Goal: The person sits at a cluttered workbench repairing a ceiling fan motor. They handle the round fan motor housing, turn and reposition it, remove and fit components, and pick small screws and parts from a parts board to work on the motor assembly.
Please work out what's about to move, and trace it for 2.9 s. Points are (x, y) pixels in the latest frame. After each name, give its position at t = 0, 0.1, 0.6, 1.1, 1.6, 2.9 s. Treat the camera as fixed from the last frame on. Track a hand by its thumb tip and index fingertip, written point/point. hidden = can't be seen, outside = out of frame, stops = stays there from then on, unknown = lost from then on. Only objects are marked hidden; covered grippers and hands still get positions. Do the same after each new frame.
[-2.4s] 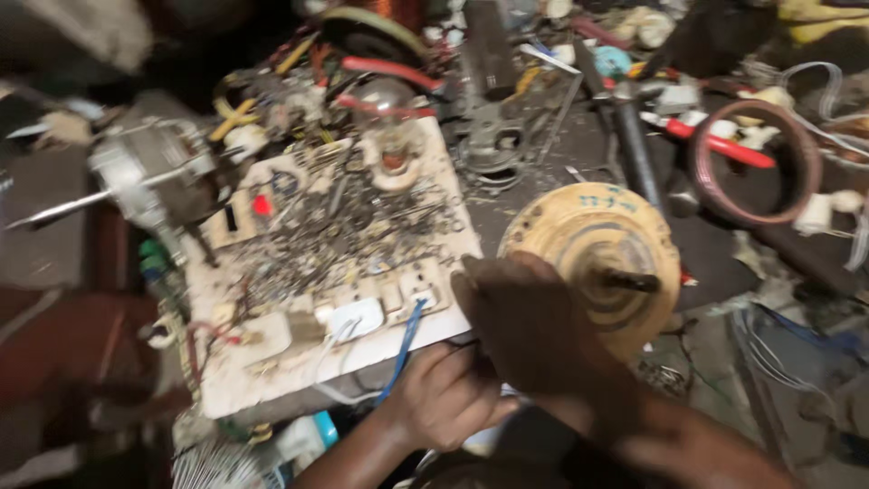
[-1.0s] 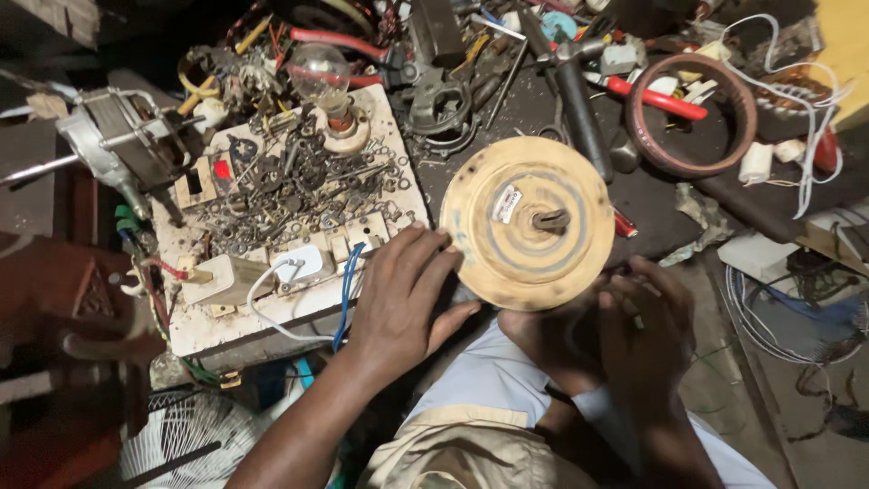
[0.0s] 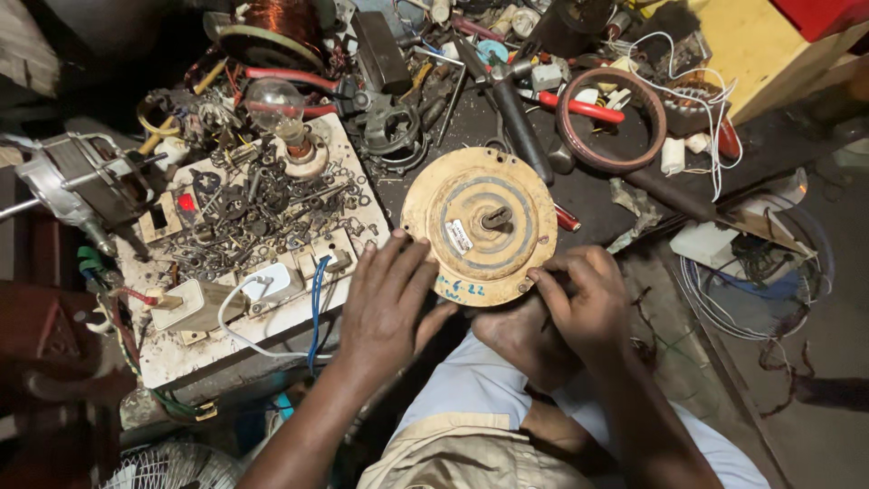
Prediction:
left hand: (449, 308)/(431, 262) (460, 311)/(442, 269) (471, 314)/(449, 268) stops

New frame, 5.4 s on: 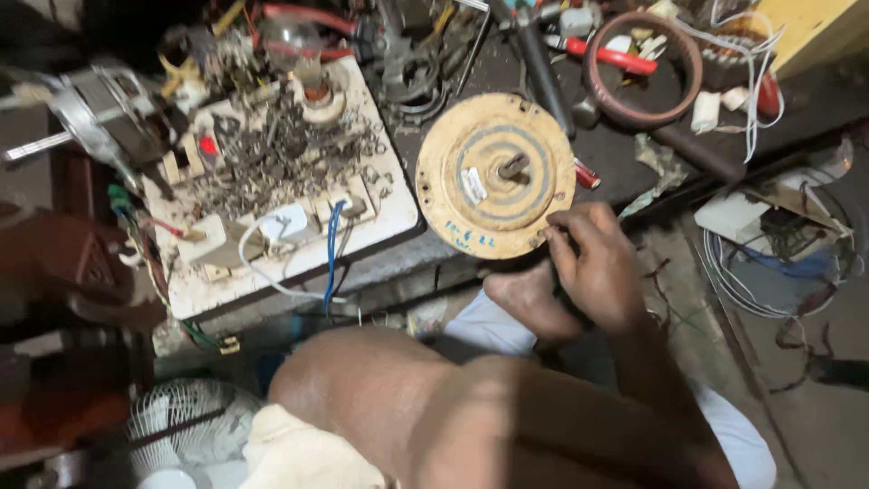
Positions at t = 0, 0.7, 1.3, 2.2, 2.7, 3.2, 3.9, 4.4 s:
left hand: outside (492, 269)/(473, 174) (498, 268)/(478, 183) (500, 270)/(479, 189) stops
right hand: (550, 232)/(555, 219) (550, 241)/(544, 229) (549, 235)/(554, 224) (558, 241)/(560, 216) (562, 237)/(555, 227) (560, 236)/(561, 227) (566, 239)/(559, 226) (566, 242)/(556, 227)

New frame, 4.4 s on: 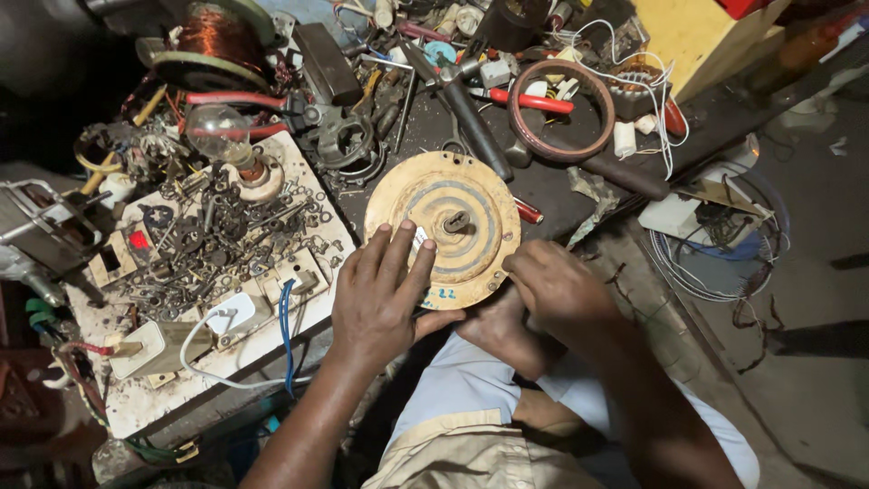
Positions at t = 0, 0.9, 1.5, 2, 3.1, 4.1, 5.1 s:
left hand: (461, 314)/(428, 243) (519, 392)/(524, 384) (526, 415)/(529, 410) (520, 452)/(521, 442) (460, 471)/(457, 466) (474, 439)/(475, 427) (284, 233)/(289, 216)
right hand: (521, 278)/(509, 264) (532, 392)/(531, 381) (527, 416)/(532, 406) (524, 446)/(531, 435) outside (490, 445)/(489, 433) (498, 399)/(497, 381)

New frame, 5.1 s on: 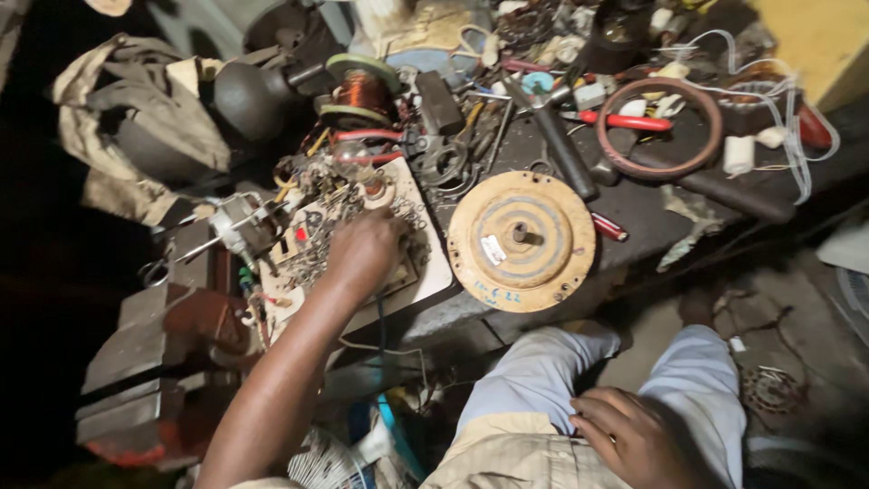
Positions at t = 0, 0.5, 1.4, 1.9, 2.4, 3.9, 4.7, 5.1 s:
round cream ceiling fan motor: (521, 240) (521, 240) (525, 244) (530, 244) (533, 240) (566, 239) stops
left hand: (401, 242)/(407, 228) (475, 273)/(456, 226) (556, 262)/(528, 198) (555, 258)/(533, 196) (557, 253)/(538, 197) (567, 259)/(551, 200) stops
right hand: (580, 422)/(580, 404) (558, 414)/(561, 398) (570, 311)/(584, 300) (583, 303)/(591, 297) (595, 307)/(585, 289) (634, 308)/(629, 295) (626, 294)/(626, 277) (626, 302)/(626, 288)

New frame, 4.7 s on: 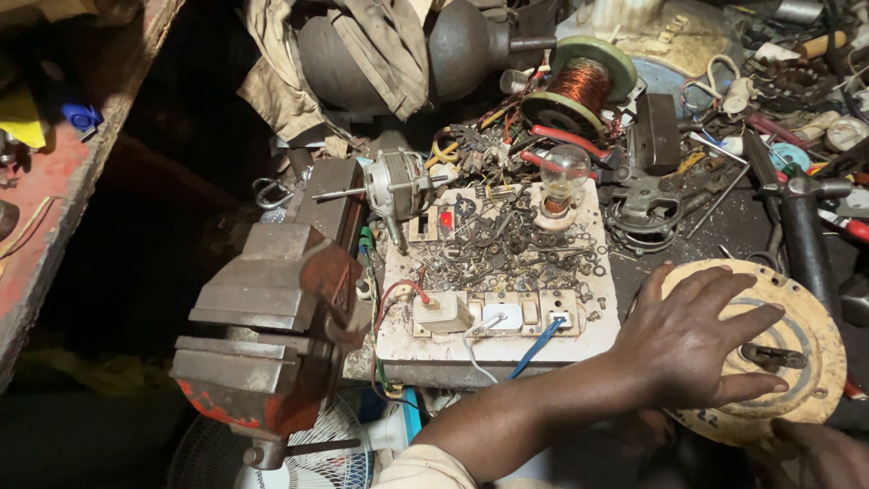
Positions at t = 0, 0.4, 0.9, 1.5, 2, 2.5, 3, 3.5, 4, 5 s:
round cream ceiling fan motor: (744, 352) (746, 352) (749, 354) (751, 353) (749, 355) (725, 357) (726, 353) (724, 352) (733, 352) (731, 351)
left hand: (773, 390)/(770, 311) (774, 391)/(776, 310) (777, 392)/(772, 313) (778, 391)/(777, 311) (780, 395)/(778, 313) (768, 397)/(771, 318) (758, 390)/(760, 315) (754, 387)/(754, 312) (756, 384)/(760, 308) (761, 381)/(766, 305)
right hand: (762, 430)/(771, 413) (761, 441)/(769, 426) (774, 450)/(773, 434) (772, 452)/(774, 437) (772, 456)/(778, 436) (764, 472)/(768, 446) (772, 476)/(789, 455) (763, 478)/(782, 462) (692, 436)/(694, 403) (718, 417)/(737, 410)

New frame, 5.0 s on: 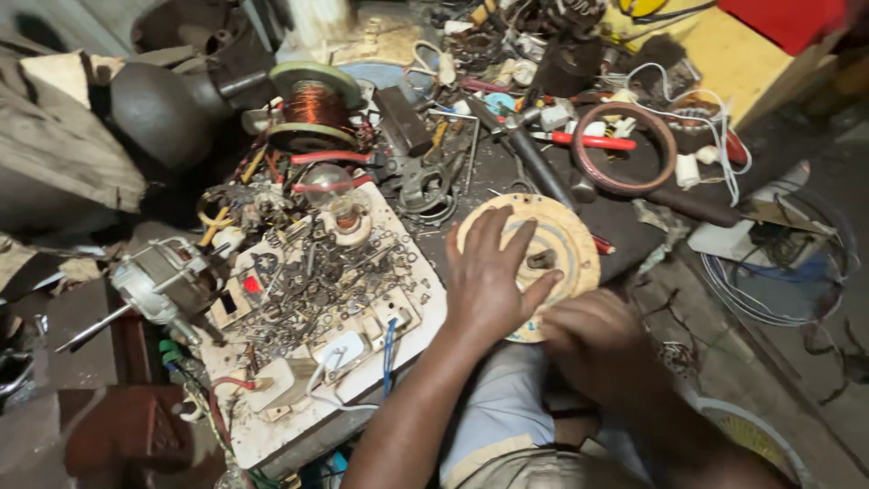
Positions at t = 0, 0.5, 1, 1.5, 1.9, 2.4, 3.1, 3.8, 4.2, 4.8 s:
round cream ceiling fan motor: (527, 268) (519, 266) (513, 266) (554, 281) (547, 274) (532, 258) (538, 237) (513, 235) (512, 241) (528, 239)
left hand: (554, 278)/(530, 222) (537, 272)/(480, 195) (527, 275)/(482, 205) (534, 252)/(506, 234) (518, 218)/(507, 220) (486, 195)/(506, 203) (473, 208)/(483, 190) (448, 209)/(480, 193) (447, 208)/(483, 195) (485, 206)/(495, 194)
right hand: (543, 321)/(549, 309) (559, 348)/(605, 277) (539, 335)/(589, 260) (573, 333)/(652, 265) (561, 335)/(629, 245) (530, 345)/(587, 254) (552, 314)/(610, 240) (534, 316)/(566, 261) (567, 271)/(555, 205) (580, 224)/(554, 193)

